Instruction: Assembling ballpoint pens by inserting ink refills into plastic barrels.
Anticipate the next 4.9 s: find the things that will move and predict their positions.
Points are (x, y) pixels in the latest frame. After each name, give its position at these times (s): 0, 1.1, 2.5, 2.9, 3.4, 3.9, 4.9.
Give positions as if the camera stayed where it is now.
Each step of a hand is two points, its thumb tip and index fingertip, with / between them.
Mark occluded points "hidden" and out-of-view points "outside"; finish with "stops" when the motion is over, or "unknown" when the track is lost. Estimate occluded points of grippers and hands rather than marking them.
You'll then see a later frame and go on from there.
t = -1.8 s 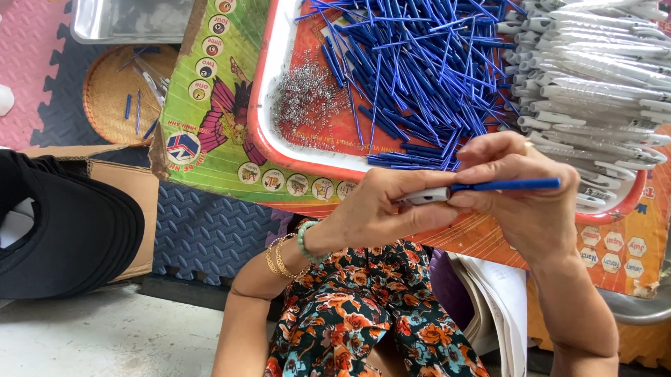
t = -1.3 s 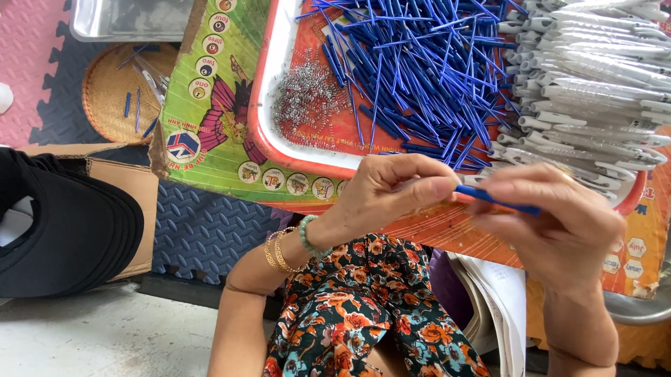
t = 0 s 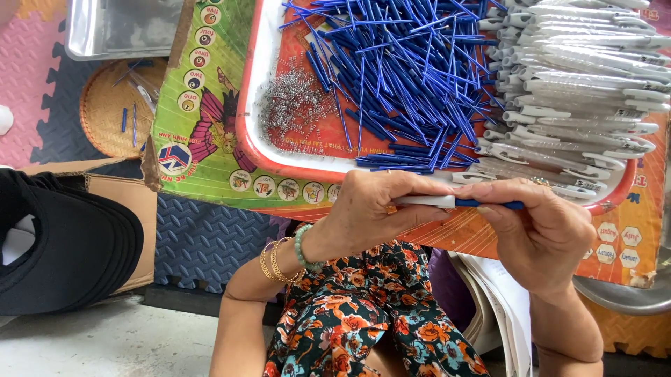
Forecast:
white pen barrel: (421, 201) (487, 208) hidden hidden hidden hidden hidden
blue pen plunger: (489, 204) (527, 206) hidden hidden hidden hidden hidden
blue ink refill: hidden hidden hidden hidden (284, 125) (332, 166) (368, 164)
small metal spring: hidden hidden hidden hidden hidden (404, 194) (429, 193)
left hand: (440, 216)/(447, 192) (472, 232)/(486, 194) (346, 120)/(349, 127) (359, 115)/(361, 110) (282, 123)/(262, 96) (327, 167)/(310, 139) (385, 182)/(399, 175)
right hand: (478, 206)/(484, 191) (488, 209)/(501, 188) (630, 167)/(635, 157) (404, 173)/(391, 159) (349, 151)/(342, 142) (406, 205)/(410, 193) (433, 198)/(437, 189)

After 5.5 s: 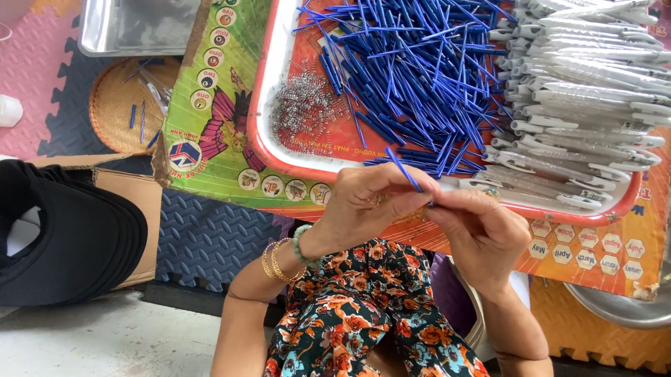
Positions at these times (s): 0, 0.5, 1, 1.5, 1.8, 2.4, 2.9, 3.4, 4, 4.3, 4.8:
blue ink refill: (408, 175) (400, 163) (387, 141) (352, 124) (347, 126) (345, 150) hidden hidden hidden hidden hidden
small metal spring: (431, 202) (423, 198) (421, 183) (405, 160) (406, 160) hidden hidden hidden hidden hidden hidden
white pen barrel: hidden hidden hidden (517, 187) (489, 183) (414, 176) (367, 161) (376, 151) (367, 154) (382, 168) (414, 179)
blue pen plunger: hidden hidden hidden hidden hidden hidden hidden hidden hidden (424, 175) (525, 142)
left hand: (419, 197)/(431, 186) (411, 188)/(420, 172) (402, 168)/(410, 148) (370, 143)/(373, 129) (369, 146)/(372, 133) (403, 193)/(405, 129) (370, 160)/(383, 113) (375, 159)/(387, 124) (388, 169)/(390, 120) (410, 186)/(411, 166) (423, 196)/(434, 141)
right hand: (429, 208)/(440, 199) (528, 173)/(516, 153) (526, 164)/(524, 152) (576, 196)/(598, 194) (541, 193)/(554, 190) (462, 192)/(465, 187) (433, 160)/(418, 147) (430, 161)/(431, 162) (426, 160)/(428, 145) (435, 185)/(435, 169) (503, 157)/(523, 130)

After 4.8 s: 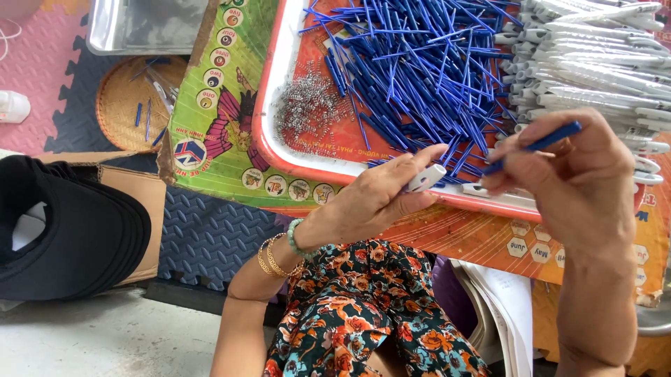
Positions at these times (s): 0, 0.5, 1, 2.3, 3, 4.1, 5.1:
white pen barrel: (419, 182) (420, 187) (428, 190) (435, 179) (470, 181) hidden hidden
blue pen plunger: (533, 147) (488, 164) (489, 166) hidden (498, 150) hidden hidden
left hand: (429, 200)/(441, 145) (430, 207)/(451, 168) (424, 205)/(452, 169) (436, 202)/(451, 172) (445, 210)/(466, 162) (363, 168)/(367, 148) (398, 157)/(405, 137)
right hand: (510, 162)/(531, 135) (481, 171)/(492, 153) (469, 174)/(484, 161) (464, 191)/(468, 158) (437, 228)/(440, 215) unknown

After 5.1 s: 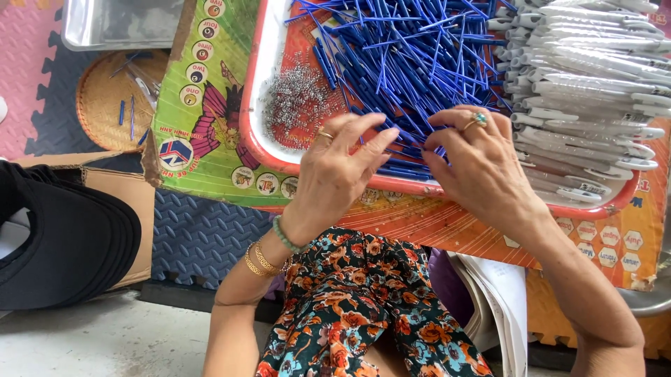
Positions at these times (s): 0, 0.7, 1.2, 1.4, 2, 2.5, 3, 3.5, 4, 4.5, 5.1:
blue ink refill: hidden hidden (254, 120) (264, 116) (296, 105) (324, 114) (358, 114) (378, 135) (388, 126) (365, 115) (408, 135)
small metal spring: hidden hidden hidden hidden (362, 142) (379, 155) (395, 153) hidden hidden hidden hidden
white pen barrel: hidden hidden hidden hidden hidden hidden hidden hidden (542, 174) (526, 183) (495, 177)
left hand: (390, 152)/(396, 132) (371, 153)/(387, 135) (293, 134)/(287, 125) (298, 129)/(290, 119) (325, 119)/(324, 109) (356, 135)/(353, 122) (391, 143)/(395, 125) (401, 161)/(407, 142) (399, 149)/(411, 124) (382, 139)/(383, 111) (430, 166)/(438, 142)
right hand: (428, 154)/(430, 146) (425, 148)/(443, 115) (328, 136)/(322, 139) (337, 129)/(331, 129) (373, 143)/(365, 140) (388, 157)/(382, 150) (396, 162)/(399, 145) (518, 183)/(514, 167) (543, 172)/(558, 167) (571, 198)/(604, 188) (440, 179)/(457, 147)

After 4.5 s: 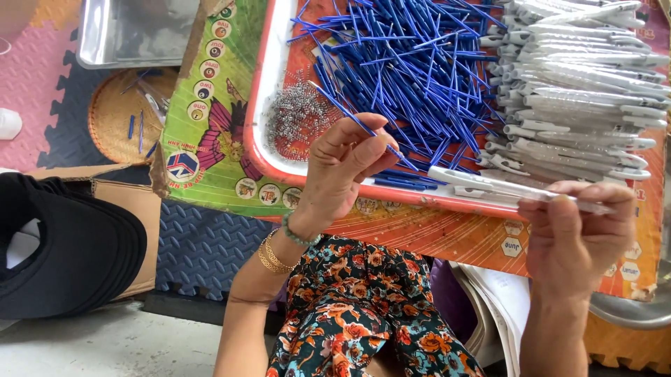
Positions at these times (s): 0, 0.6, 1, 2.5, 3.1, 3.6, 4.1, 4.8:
blue ink refill: (362, 126) (403, 144) hidden (400, 166) (390, 151) (408, 165) hidden hidden
white pen barrel: (519, 191) (487, 185) (551, 206) (496, 200) (555, 184) (486, 174) (368, 155) (366, 159)
left hand: (378, 148)/(379, 122) (424, 174)/(432, 151) (390, 157)/(405, 135) (419, 177)/(433, 173) (388, 152)/(409, 137) (426, 173)/(445, 146) (375, 162)/(369, 118) (378, 173)/(384, 129)
right hand: (562, 205)/(593, 195) (435, 186)/(451, 156) (492, 185)/(504, 168) (451, 190)/(456, 173) (662, 208)/(615, 187) (557, 168)/(518, 170) (424, 196)/(413, 188) (428, 159)/(429, 145)

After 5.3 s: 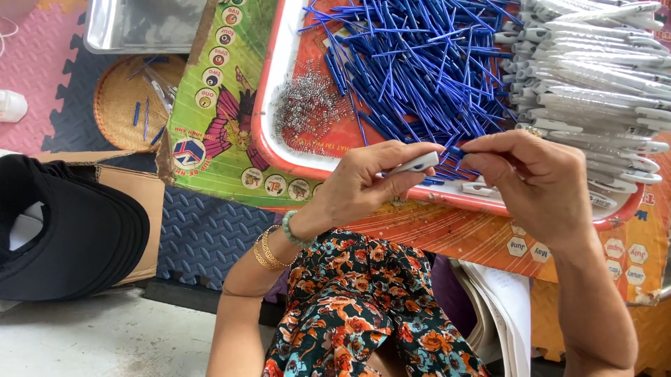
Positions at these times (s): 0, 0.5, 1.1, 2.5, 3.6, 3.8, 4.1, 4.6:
white pen barrel: (411, 167) (417, 181) (423, 182) (458, 188) hidden hidden hidden hidden
blue pen plunger: (461, 153) (482, 167) (487, 168) (490, 163) hidden hidden hidden hidden
left hand: (421, 181)/(439, 147) (423, 198)/(446, 166) (427, 202)/(444, 166) (453, 211)/(473, 170) (375, 149)/(385, 135) (361, 141)/(371, 128) (369, 121)/(363, 131) (381, 120)/(371, 126)
right hand: (469, 165)/(468, 150) (476, 173)/(475, 156) (486, 176)/(486, 158) (419, 242)/(430, 235) unknown

